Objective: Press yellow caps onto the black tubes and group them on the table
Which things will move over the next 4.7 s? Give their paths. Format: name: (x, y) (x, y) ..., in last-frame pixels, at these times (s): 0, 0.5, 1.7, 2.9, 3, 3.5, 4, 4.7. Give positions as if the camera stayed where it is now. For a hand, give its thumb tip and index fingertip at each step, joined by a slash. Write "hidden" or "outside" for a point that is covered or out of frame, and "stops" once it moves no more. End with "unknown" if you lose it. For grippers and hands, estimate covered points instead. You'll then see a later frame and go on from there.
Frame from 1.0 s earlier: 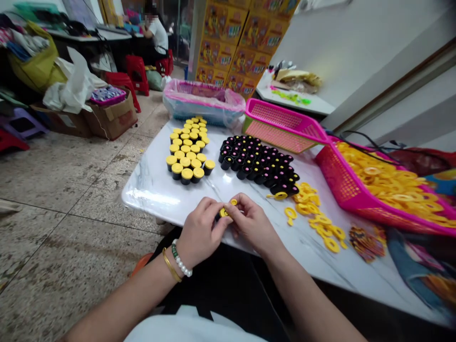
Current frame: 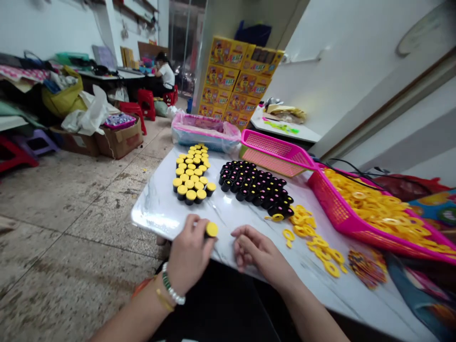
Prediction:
black tube: (207, 235) (181, 207) stops
yellow cap: (212, 229) (182, 200) stops
black tube: hidden hidden (224, 233) (226, 232) (227, 235) (220, 239) (220, 239) (165, 209)
yellow cap: hidden hidden (263, 254) (229, 232) (230, 235) (226, 234) (226, 235) (167, 202)
left hand: (206, 232)/(206, 222) (185, 210)/(176, 203) (228, 240)/(227, 230) (226, 228)/(226, 239) (225, 229)/(227, 235) (228, 241)/(229, 238) (228, 242)/(230, 237) (179, 207)/(165, 212)
right hand: (233, 232)/(231, 236) (265, 194)/(264, 197) (254, 281)/(262, 256) (226, 221)/(233, 230) (224, 222)/(232, 230) (229, 232)/(236, 231) (225, 235)/(233, 231) (227, 189)/(229, 186)

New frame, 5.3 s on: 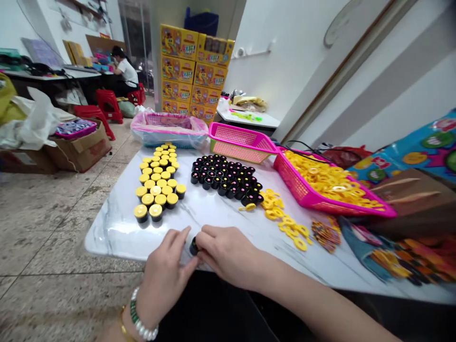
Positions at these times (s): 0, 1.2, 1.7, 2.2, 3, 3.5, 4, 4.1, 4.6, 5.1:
black tube: (195, 246) (197, 239) (198, 242) (197, 243) (198, 245) (192, 247) (190, 249) (190, 250) (194, 244) (172, 226)
yellow cap: hidden (220, 267) (225, 247) (226, 257) (216, 254) (196, 242) (194, 243) (195, 245) (197, 239) (176, 220)
left hand: (193, 254)/(193, 233) (199, 248)/(196, 236) (205, 253)/(198, 239) (202, 251)/(195, 239) (200, 253)/(198, 241) (198, 250)/(198, 245) (198, 249)/(200, 242) (197, 250)/(194, 238) (199, 247)/(199, 244) (179, 225)/(172, 224)
right hand: (199, 253)/(200, 252) (223, 291)/(215, 276) (229, 241)/(229, 242) (224, 257)/(230, 242) (209, 251)/(213, 247) (190, 235)/(194, 236) (190, 237)/(201, 238) (191, 238)/(200, 239) (192, 246)/(200, 237) (251, 205)/(252, 201)

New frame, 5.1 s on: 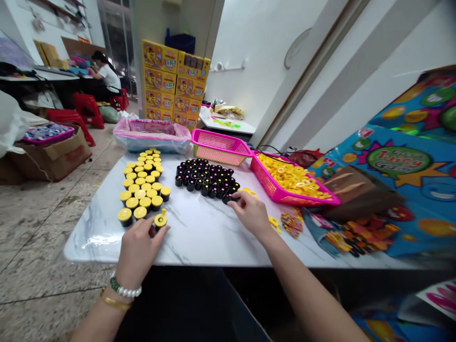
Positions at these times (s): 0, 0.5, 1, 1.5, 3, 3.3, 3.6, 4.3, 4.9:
black tube: (157, 226) (153, 225) (159, 237) (161, 243) (153, 228) stops
yellow cap: (160, 220) (156, 218) (164, 231) (167, 238) (152, 221) stops
black tube: (227, 199) (206, 222) (192, 228) (192, 228) (197, 230) (198, 232) (197, 232) (193, 235) (193, 235)
yellow cap: hidden hidden hidden hidden hidden hidden (235, 219) (201, 231) (200, 229)
left hand: (163, 225)/(157, 225) (163, 223)/(158, 214) (164, 239)/(169, 230) (163, 247)/(169, 243) (199, 234)/(198, 226) (199, 237)/(198, 229) (199, 239)/(197, 231) (197, 239)/(197, 236) (199, 239)/(198, 226)
right hand: (228, 202)/(230, 199) (212, 224)/(213, 226) (190, 227)/(188, 221) (160, 240)/(169, 235) (232, 218)/(227, 211) (244, 212)/(240, 210) (231, 219)/(231, 215) (192, 221)/(201, 224) (195, 222)/(201, 226)

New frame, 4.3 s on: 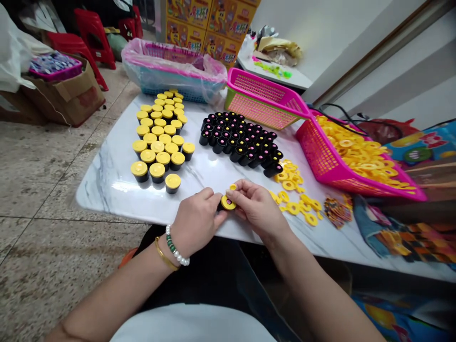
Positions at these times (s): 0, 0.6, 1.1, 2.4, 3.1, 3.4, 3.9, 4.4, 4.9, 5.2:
black tube: (221, 205) (222, 206) (221, 206) (186, 179) stops
yellow cap: (229, 201) (228, 199) (228, 201) (186, 171) stops
black tube: hidden hidden hidden (269, 167) (232, 201) (241, 208) (222, 195) (224, 195) (218, 196) (220, 196)
yellow cap: hidden hidden hidden hidden (272, 200) (269, 200) (259, 195) (251, 194) (226, 188) (228, 192)
left hand: (224, 210)/(223, 205) (228, 211)/(228, 196) (225, 211)/(227, 205) (237, 206)/(232, 198) (228, 206)/(233, 201) (240, 212)/(239, 189) (222, 201)/(223, 192) (224, 201)/(225, 192) (227, 201)/(224, 199) (228, 199)/(226, 195)
right hand: (224, 190)/(232, 194) (227, 192)/(231, 196) (221, 204)/(226, 198) (270, 176)/(270, 176) (258, 202)/(251, 192) (275, 199)/(262, 195) (260, 191)/(255, 176) (250, 189)/(254, 191) (226, 183)/(232, 187) (228, 188)/(234, 192)

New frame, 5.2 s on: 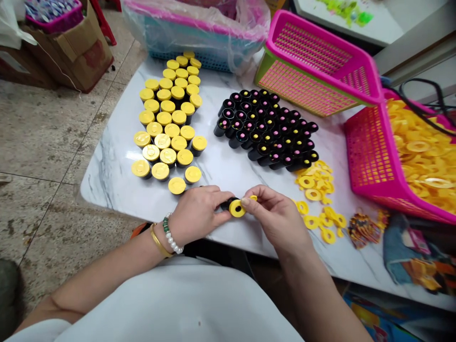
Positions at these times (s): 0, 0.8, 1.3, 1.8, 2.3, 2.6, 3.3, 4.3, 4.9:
black tube: (227, 204) (227, 207) (228, 209) (228, 207) (229, 205) (221, 195) (204, 169) stops
yellow cap: (237, 208) (235, 208) (237, 208) (236, 206) (234, 206) (226, 193) (207, 161) stops
black tube: hidden hidden hidden hidden hidden hidden (258, 151) (251, 229) (246, 216)
left hand: (235, 211)/(235, 203) (239, 205)/(230, 218) (241, 218)/(239, 206) (237, 214)/(234, 211) (236, 214)/(232, 203) (220, 209)/(221, 201) (234, 215)/(227, 218) (238, 214)/(249, 196) (251, 228)/(250, 206)
right hand: (237, 202)/(244, 205) (233, 197)/(244, 203) (254, 198)/(246, 206) (231, 202)/(241, 204) (225, 209)/(236, 202) (222, 188)/(223, 188) (264, 154)/(261, 154) (268, 207)/(259, 203) (260, 223)/(276, 205)

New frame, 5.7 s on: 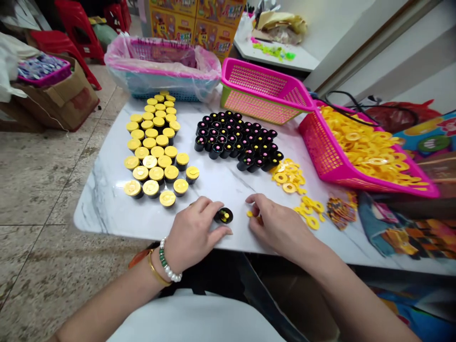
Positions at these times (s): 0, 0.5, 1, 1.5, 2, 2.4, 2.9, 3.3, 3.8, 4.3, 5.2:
black tube: (224, 217) (223, 217) (219, 215) (219, 219) (221, 220) (223, 223) (225, 225) (220, 227) (196, 191) (191, 189) (192, 193)
yellow cap: (251, 214) (253, 208) (228, 214) (227, 216) (227, 216) (229, 219) (229, 220) (223, 218) (198, 184) (195, 182) (195, 184)
left hand: (229, 229)/(224, 208) (228, 227)/(224, 211) (223, 223)/(221, 216) (226, 227)/(225, 219) (232, 231)/(228, 208) (229, 227)/(230, 215) (229, 226)/(229, 212) (217, 228)/(219, 204) (190, 211)/(189, 197) (160, 226)/(164, 212) (161, 203)/(109, 170)
right hand: (257, 216)/(249, 202) (251, 204)/(249, 203) (225, 206)/(226, 207) (225, 207)/(231, 212) (227, 209)/(228, 212) (242, 197)/(231, 205) (221, 215)/(222, 209) (224, 226)/(214, 199) (197, 194)/(197, 184) (188, 178)/(190, 170) (177, 179)/(187, 181)

